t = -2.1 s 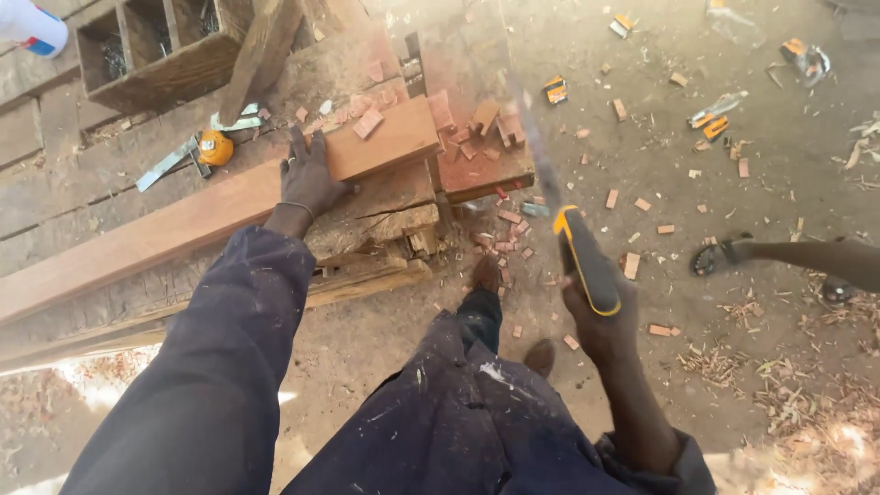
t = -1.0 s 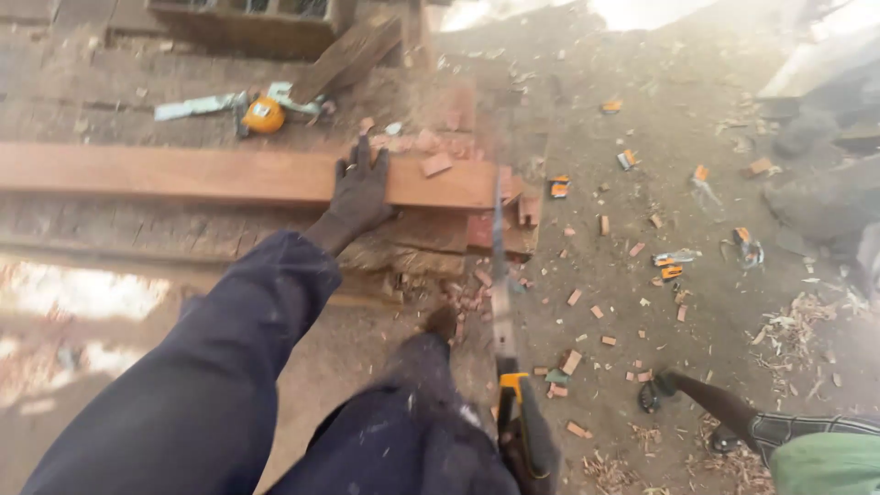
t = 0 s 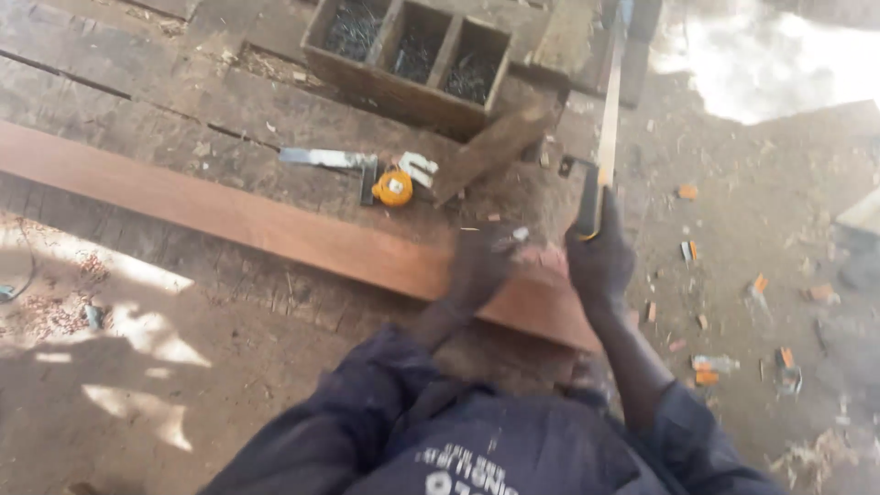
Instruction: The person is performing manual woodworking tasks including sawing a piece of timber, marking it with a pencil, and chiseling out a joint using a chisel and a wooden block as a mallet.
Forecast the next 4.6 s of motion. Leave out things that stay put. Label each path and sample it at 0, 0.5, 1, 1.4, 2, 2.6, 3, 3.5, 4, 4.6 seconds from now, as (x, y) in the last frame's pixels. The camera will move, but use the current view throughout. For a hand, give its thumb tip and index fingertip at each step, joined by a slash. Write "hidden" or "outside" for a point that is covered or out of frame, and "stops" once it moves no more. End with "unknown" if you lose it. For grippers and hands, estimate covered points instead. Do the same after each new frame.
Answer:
hand saw with orange and black handle: (606, 154) (568, 171) stops
dark wooden block used as mallet: (492, 148) (492, 148) (551, 166) (805, 345) outside outside (756, 427) (763, 432) (775, 449) outside
flat metal chisel blade: (421, 169) (432, 175) (444, 181) (552, 209) (728, 342) (705, 339) (684, 340) (684, 339) (683, 306) (693, 357)
left hand: (522, 246)/(521, 236) (425, 174)/(432, 161) (427, 180)/(428, 174) (565, 182)/(565, 180) (765, 354)/(741, 355) (725, 369)/(714, 356) (701, 366)/(698, 357) (699, 359)/(702, 357) (705, 309)/(706, 315) (722, 375)/(710, 372)
right hand: (577, 230)/(608, 196) (472, 191)/(469, 198) (558, 204)/(552, 207) (695, 384)/(694, 339) outside outside (718, 491)/(728, 491) (707, 475)/(719, 472) (726, 493)/(727, 481) outside

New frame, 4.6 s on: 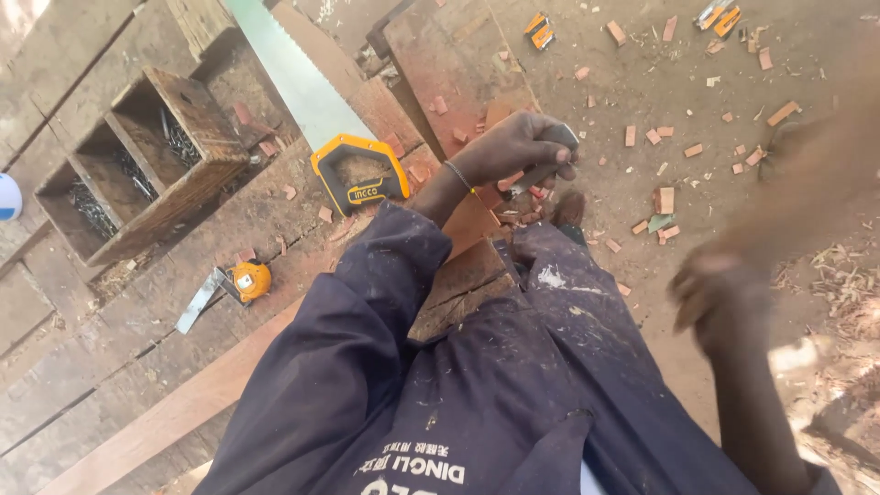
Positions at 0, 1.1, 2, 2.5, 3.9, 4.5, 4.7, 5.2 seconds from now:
long reddish timber plank: (234, 368) (234, 368) (234, 368) (234, 368) (234, 368) (324, 322) (316, 316) (306, 327)
dark wooden block used as mallet: (811, 193) (630, 223) (827, 173) (748, 154) (666, 219) (671, 220) (691, 228) (671, 257)
flat metal chisel blade: (542, 162) (527, 189) (525, 147) (532, 149) (282, 163) (346, 207) stops
left hand: (570, 158)/(566, 161) (548, 187)/(545, 188) (550, 164)/(536, 156) (553, 164)/(547, 153) (259, 147)/(231, 131) (520, 282)/(514, 221) (481, 262)/(465, 192) (479, 260)/(467, 245)
right hand: (728, 283)/(721, 251) (635, 302)/(656, 287) (743, 254)/(731, 232) (658, 257)/(668, 242) (636, 283)/(646, 285) (634, 283)/(645, 285) (640, 286)/(653, 287) (633, 308)/(641, 319)

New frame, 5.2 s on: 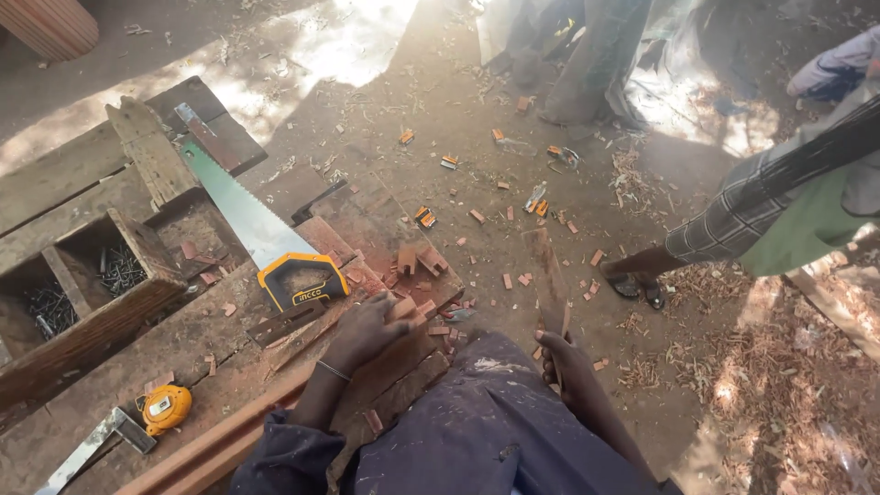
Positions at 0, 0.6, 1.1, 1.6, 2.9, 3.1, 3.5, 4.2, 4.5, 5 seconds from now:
long reddish timber plank: (241, 433) (261, 419) (283, 392) (299, 377) (216, 483) (221, 478) (248, 483) (227, 483) (217, 483) (228, 456)
dark wooden block used as mallet: (549, 292) (526, 295) (538, 300) (579, 321) (605, 310) (622, 319) (636, 310) (605, 305) (594, 288) (578, 278)
left hand: (417, 322)/(404, 322) (431, 342)/(396, 317) (424, 324)/(386, 309) (425, 332)/(386, 281) (417, 331)/(399, 294) (418, 329)/(397, 289) (418, 335)/(410, 319) (416, 338)/(401, 309) (417, 333)/(399, 303) (435, 330)/(402, 305)
right hand: (539, 336)/(547, 347) (517, 339)/(529, 344) (524, 340)/(535, 349) (563, 356)/(569, 364) (614, 354)/(619, 361) (629, 356)/(636, 363) (646, 345)/(649, 352) (617, 342)/(622, 345) (602, 325)/(606, 333) (580, 313)/(586, 325)

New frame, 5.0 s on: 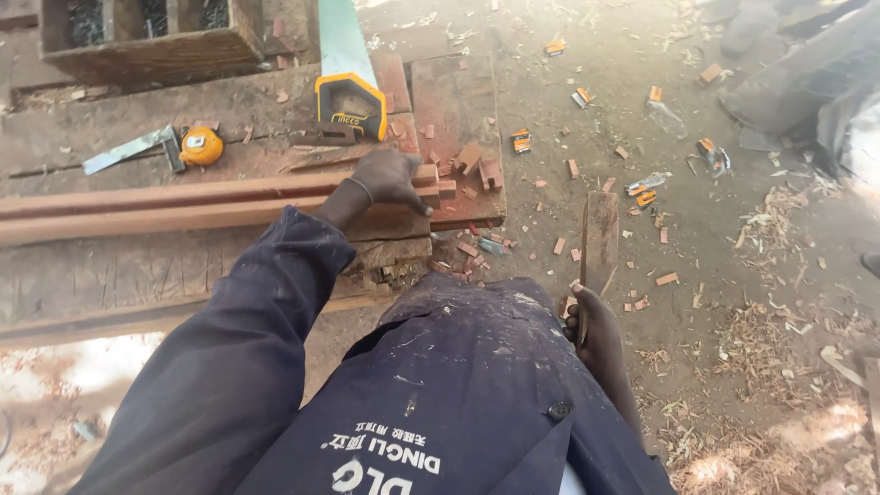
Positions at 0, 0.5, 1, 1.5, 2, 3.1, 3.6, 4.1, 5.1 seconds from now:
long reddish timber plank: (213, 205) (197, 180) (145, 152) (186, 140) stops
dark wooden block used as mallet: (598, 252) (568, 253) (559, 257) (543, 232) (573, 211) (620, 266) (636, 264) (631, 256) (676, 294)
flat metal chisel blade: (322, 136) (322, 136) (322, 136) (328, 138) (372, 85) (522, 175) stops
left hand: (430, 216)/(419, 179) (450, 192)/(448, 177) (445, 171)/(455, 151) (313, 133)/(314, 118) (378, 95)/(372, 80) (549, 178)/(537, 188) (552, 175)/(536, 190) (549, 170)/(536, 185) (551, 178)/(535, 192)
right hand: (574, 284)/(575, 300) (542, 280)/(542, 297) (528, 283)/(515, 298) (522, 254)/(521, 268) (527, 275)/(541, 267) (547, 307)/(566, 301) (565, 304)/(582, 299) (560, 298)/(576, 296) (649, 286)/(663, 283)

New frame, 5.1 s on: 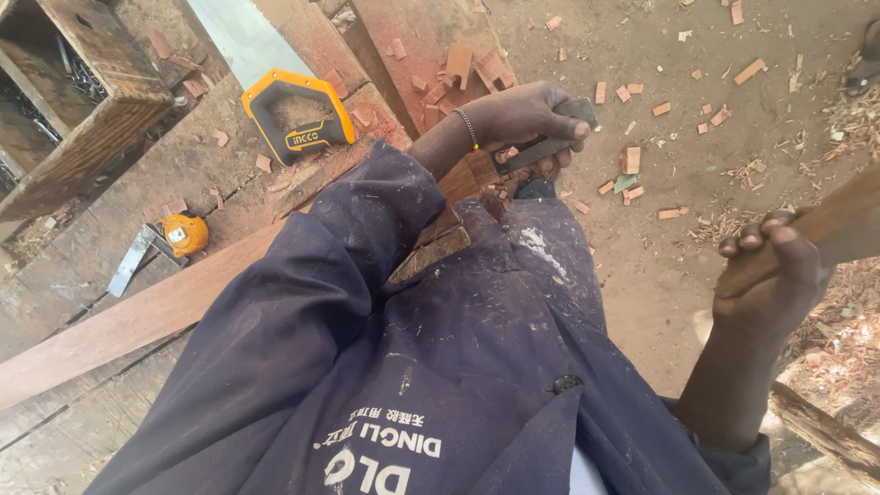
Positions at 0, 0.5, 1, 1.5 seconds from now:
dark wooden block used as mallet: (818, 234) (796, 193) (795, 178) (788, 166)
right hand: (773, 231)/(793, 215) (717, 225)/(732, 207) (710, 222)/(723, 204) (700, 220)/(713, 205)

